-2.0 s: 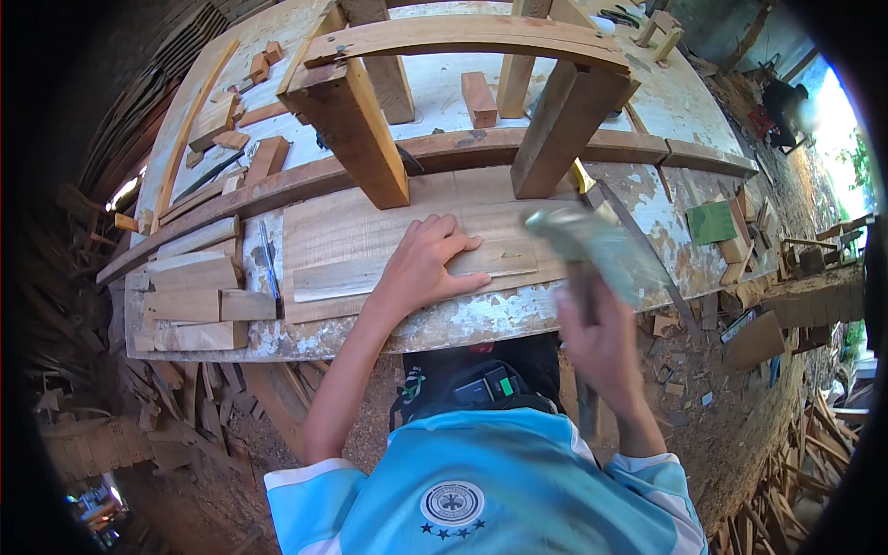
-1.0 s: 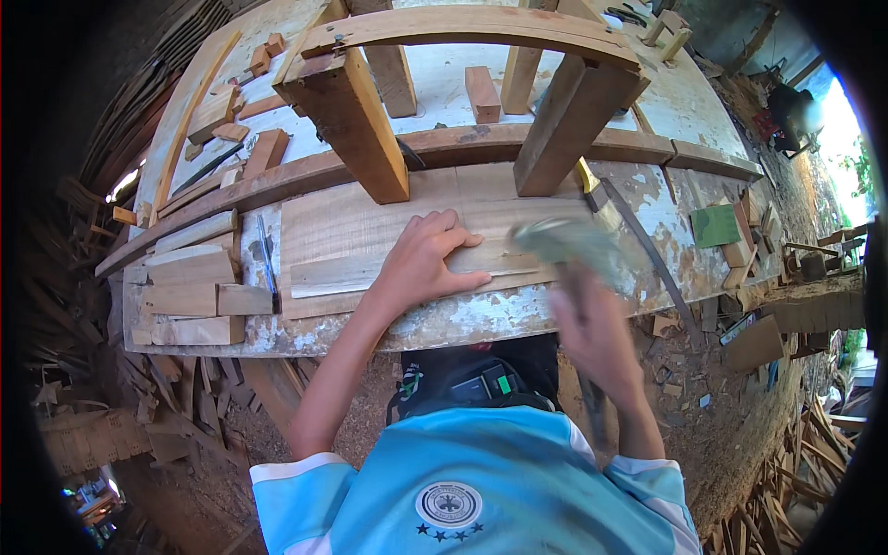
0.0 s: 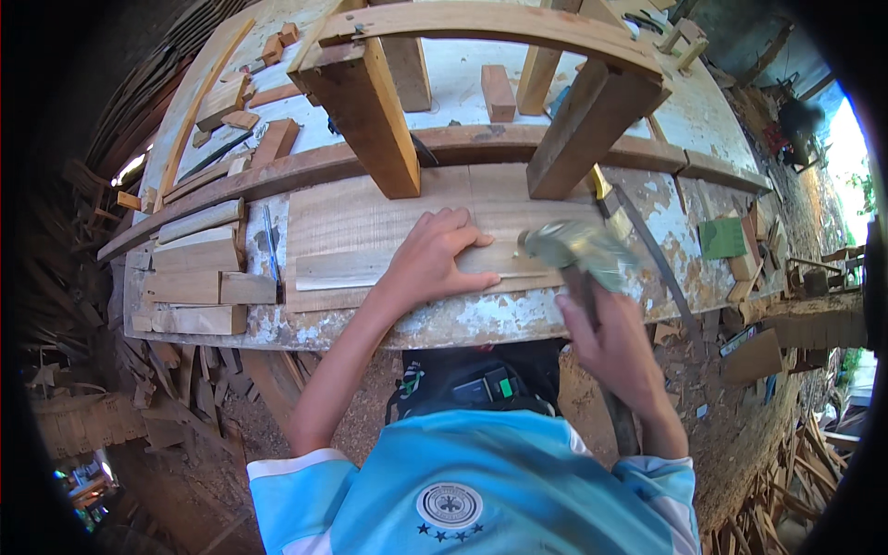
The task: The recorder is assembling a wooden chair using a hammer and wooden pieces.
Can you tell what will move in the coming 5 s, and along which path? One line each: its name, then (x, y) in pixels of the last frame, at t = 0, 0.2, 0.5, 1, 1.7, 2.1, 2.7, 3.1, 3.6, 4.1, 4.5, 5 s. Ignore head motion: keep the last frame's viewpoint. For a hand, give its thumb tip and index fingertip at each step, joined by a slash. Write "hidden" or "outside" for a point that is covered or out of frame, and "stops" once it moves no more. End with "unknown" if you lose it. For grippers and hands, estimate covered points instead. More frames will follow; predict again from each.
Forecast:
claw hammer with wooden handle: (584, 294) (623, 299) (657, 293) (630, 288) (641, 288) (613, 295) (633, 299) (641, 298) (602, 305) (564, 317) (583, 313) (624, 283)
left hand: (490, 283)/(483, 247) (490, 280)/(482, 245) (490, 281)/(482, 245) (492, 279)/(481, 244) (490, 279)/(481, 244) (489, 279)/(479, 244) (488, 284)/(480, 245) (488, 289)/(472, 250) (484, 291)/(472, 250) (482, 290)/(466, 250) stops
right hand: (562, 309)/(576, 267) (576, 307)/(585, 277) (599, 312)/(610, 270) (580, 300)/(595, 259) (609, 290)/(615, 266) (603, 289)/(596, 282) (625, 259)/(607, 273) (638, 257)/(618, 270) (589, 271)/(577, 288) (569, 272)/(561, 289) (586, 269)/(579, 283) (593, 278)/(594, 269)

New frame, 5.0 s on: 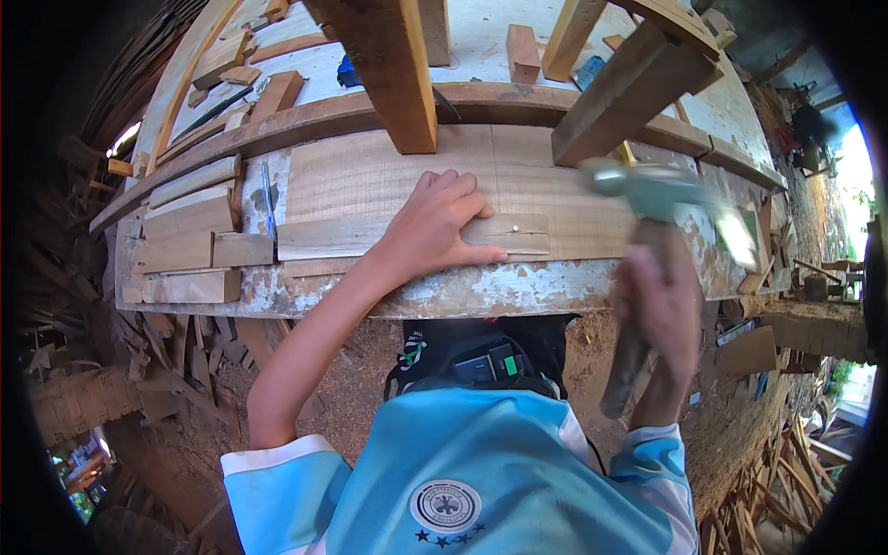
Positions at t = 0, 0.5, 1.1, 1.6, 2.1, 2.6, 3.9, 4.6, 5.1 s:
claw hammer with wooden handle: (655, 259) (578, 272) (638, 265) (618, 266) (613, 261) (617, 276) (606, 250) stops
thin pale wooden slat: (411, 237) (411, 237) (411, 237) (407, 241) (445, 294) (418, 279) hidden hidden hidden
left hand: (495, 261)/(477, 219) (494, 260)/(475, 218) (493, 258)/(472, 220) (467, 267)/(449, 213) (477, 289)/(450, 250) (465, 286)/(462, 190) unknown
right hand: (621, 251)/(620, 243) (555, 274)/(567, 247) (594, 265)/(600, 232) (597, 242)/(600, 232) (596, 235)/(596, 239) (567, 242)/(578, 209) unknown

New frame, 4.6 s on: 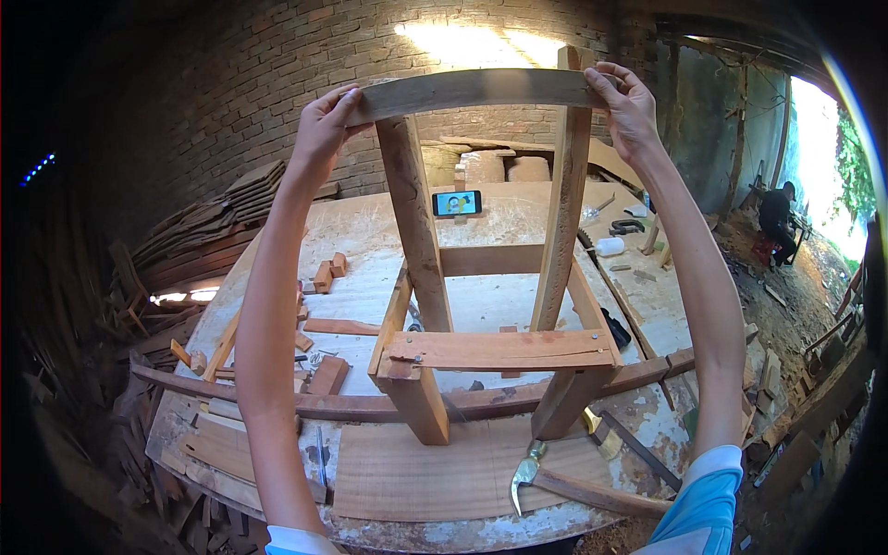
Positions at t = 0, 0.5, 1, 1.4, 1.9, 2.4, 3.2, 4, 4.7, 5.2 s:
thin pale wooden slat: (475, 87) (473, 86) (480, 83) (477, 85) (446, 112) (414, 522) (406, 510) (418, 517) (414, 527) (381, 518)
small metal nail: hidden hidden hidden hidden hidden hidden hidden hidden (297, 325) (242, 387)
left hand: (354, 89)/(363, 87) (356, 89)/(364, 78) (380, 92)/(372, 76) (388, 95)/(372, 83) (298, 148)/(285, 119) (361, 507)/(355, 486) (394, 443)/(410, 417) (432, 448)/(431, 427) (422, 466)/(428, 436) (429, 493)/(437, 466)
right hand: (586, 73)/(593, 65) (587, 73)/(595, 66) (592, 70)/(596, 64) (586, 68)/(590, 64) (652, 121)/(645, 104) outside/(525, 528) outside/(419, 554) (313, 333)/(315, 330) (301, 333)/(300, 329) (250, 390)/(244, 379)

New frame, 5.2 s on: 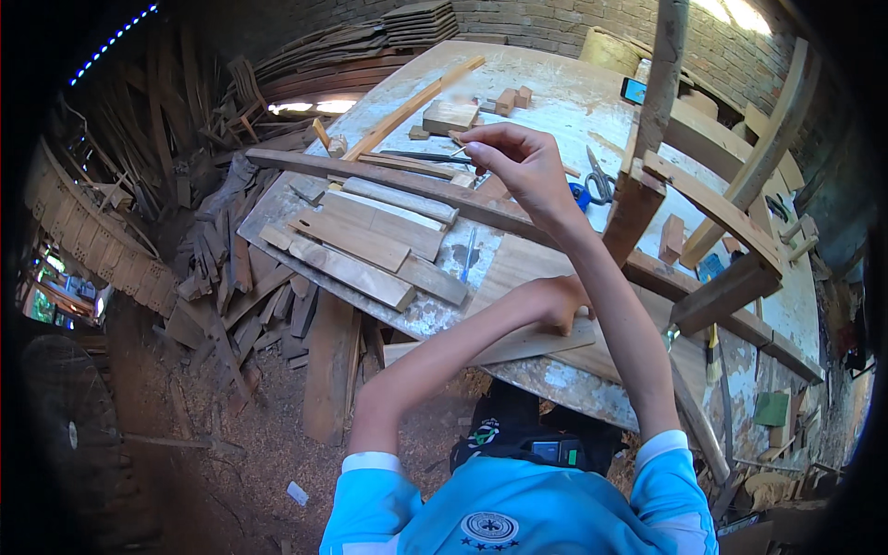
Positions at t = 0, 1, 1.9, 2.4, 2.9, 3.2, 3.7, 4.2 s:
claw hammer with wooden handle: (690, 402) (690, 402) (690, 402) (690, 402) (674, 389) (630, 393) (613, 387) (610, 384)
small metal nail: (459, 143) (577, 329) (557, 333) (564, 340) (562, 334) (562, 338) hidden hidden
left hand: (563, 335)/(578, 313) (560, 337)/(570, 320) (553, 339)/(552, 331) (554, 346)/(555, 339) (558, 338)/(553, 336) (556, 345)/(553, 342) (554, 347)/(545, 344) (551, 347)/(543, 342)
right hand: (472, 147)/(461, 137) (583, 333)/(582, 326) (567, 344)/(565, 333) (577, 361)/(575, 348) (659, 393)/(680, 380) (621, 402)/(628, 388) (594, 399)/(608, 365) (591, 397)/(609, 365)

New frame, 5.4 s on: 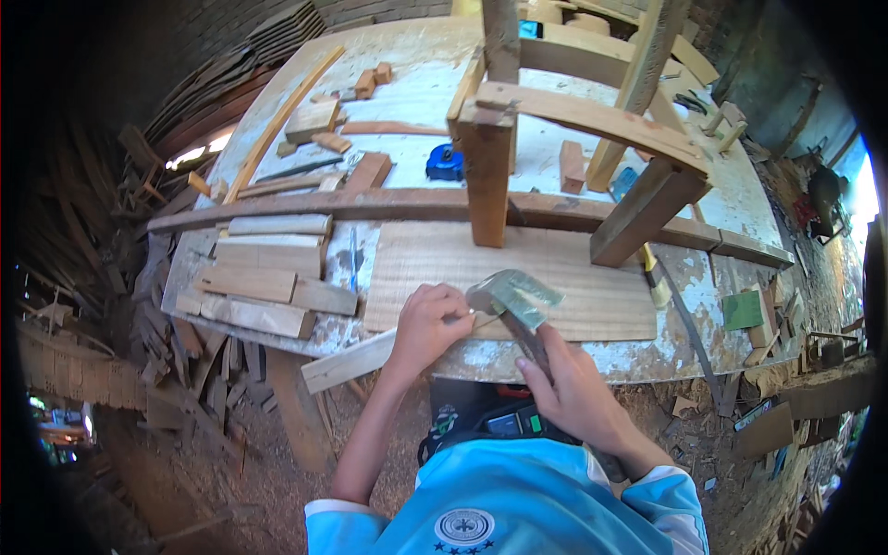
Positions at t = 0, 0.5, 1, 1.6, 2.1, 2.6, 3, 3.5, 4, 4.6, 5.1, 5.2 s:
claw hammer with wooden handle: (536, 347) (520, 350) (520, 342) (616, 357) (610, 351) (601, 345) (608, 340) (591, 341) (602, 335) (592, 342) (614, 329) (615, 325)
thin pale wooden slat: (398, 345) (397, 341) (394, 345) (459, 337) stops
small metal nail: (470, 314) hidden hidden (531, 312) (540, 303) stops
left hand: (469, 321)/(461, 319) (468, 318)/(461, 311) (467, 323)/(460, 313) (529, 320)/(521, 320) (536, 312)/(534, 302) (537, 312)/(531, 308) (537, 312)/(528, 310) (535, 317)/(528, 313) (537, 313)/(529, 310) (537, 315)/(530, 311) (542, 326)/(537, 282) (544, 326)/(536, 271)
right hand: (524, 366)/(534, 325) (512, 369)/(524, 329) (512, 365)/(521, 326) (602, 365)/(609, 345) (595, 348)/(607, 315) (581, 350)/(590, 313) (586, 346)/(594, 302) (576, 346)/(589, 304) (586, 340)/(593, 301) (578, 346)/(583, 313) (594, 338)/(604, 298) (589, 338)/(600, 291)

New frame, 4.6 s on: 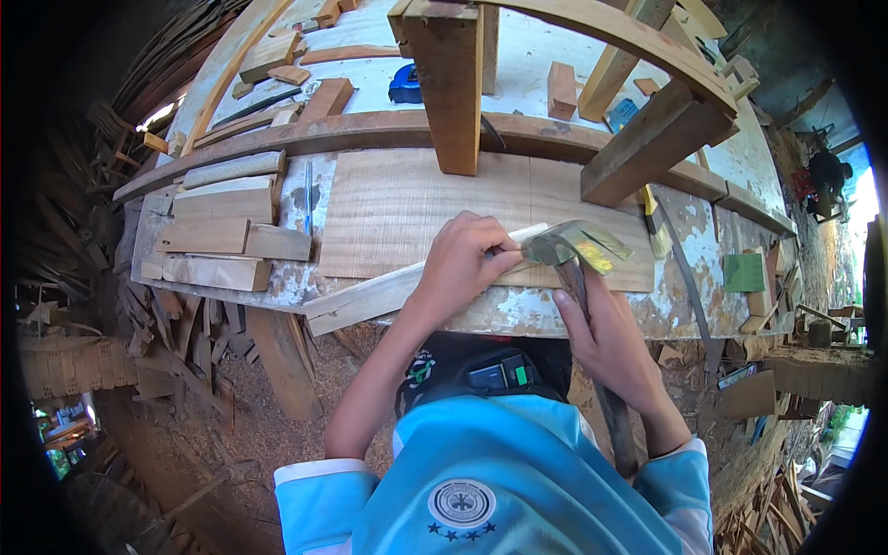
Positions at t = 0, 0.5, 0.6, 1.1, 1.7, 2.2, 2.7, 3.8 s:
claw hammer with wooden handle: (580, 298) (609, 289) (612, 287) (578, 294) (623, 284) (574, 293) (582, 299) (661, 295)
left hand: (516, 259)/(508, 254) (521, 272)/(517, 220) (524, 272)/(516, 208) stops
right hand: (564, 302)/(571, 262) (584, 298)/(597, 247) (578, 298)/(594, 240) (561, 290)/(569, 248) (577, 290)/(596, 238) (558, 290)/(570, 246) (565, 306)/(573, 260) (598, 321)/(607, 282)

